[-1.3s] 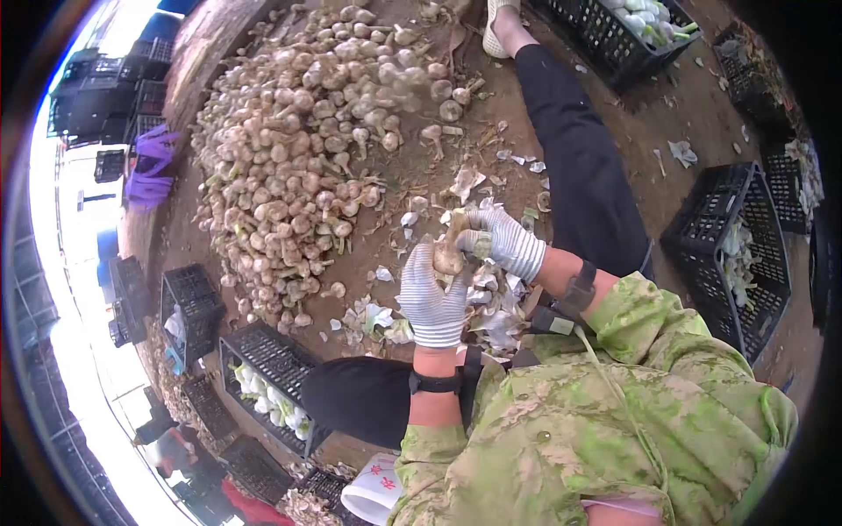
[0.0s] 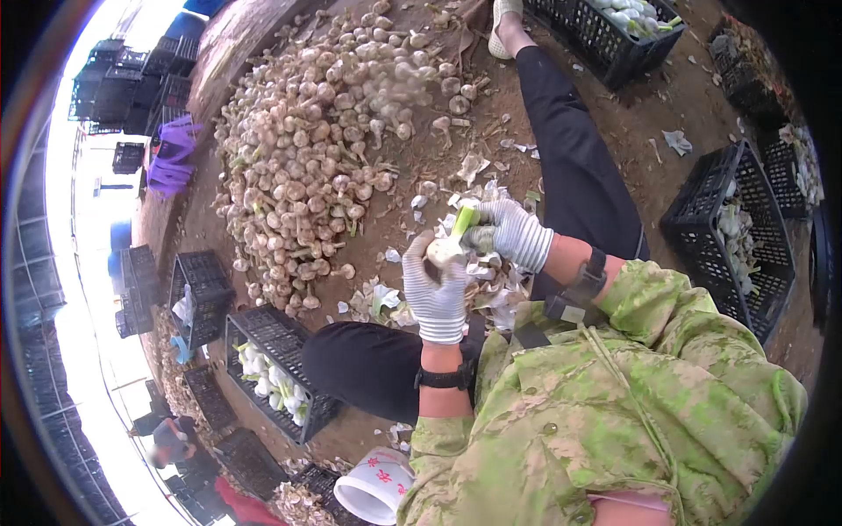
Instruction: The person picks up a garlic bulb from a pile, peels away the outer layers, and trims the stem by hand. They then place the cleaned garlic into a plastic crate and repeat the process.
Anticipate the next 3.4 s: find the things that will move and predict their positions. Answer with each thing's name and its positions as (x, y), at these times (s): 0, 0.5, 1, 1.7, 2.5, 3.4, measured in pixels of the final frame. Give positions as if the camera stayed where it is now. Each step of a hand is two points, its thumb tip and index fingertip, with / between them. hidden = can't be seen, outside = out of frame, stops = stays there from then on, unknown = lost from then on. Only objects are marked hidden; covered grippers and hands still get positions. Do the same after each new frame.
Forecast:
garlic bulb with green stem: (446, 250) (458, 251) (462, 242) (479, 248) (489, 238) (497, 230)
left hand: (449, 252)/(433, 235) (468, 262)/(447, 239) (481, 256)/(441, 220) (446, 247)/(445, 245) (466, 243)/(455, 242) (482, 248)/(477, 244)
right hand: (466, 240)/(456, 230) (470, 232)/(461, 224) (479, 251)/(459, 231) (489, 260)/(477, 231) (493, 261)/(481, 220) (494, 247)/(489, 216)

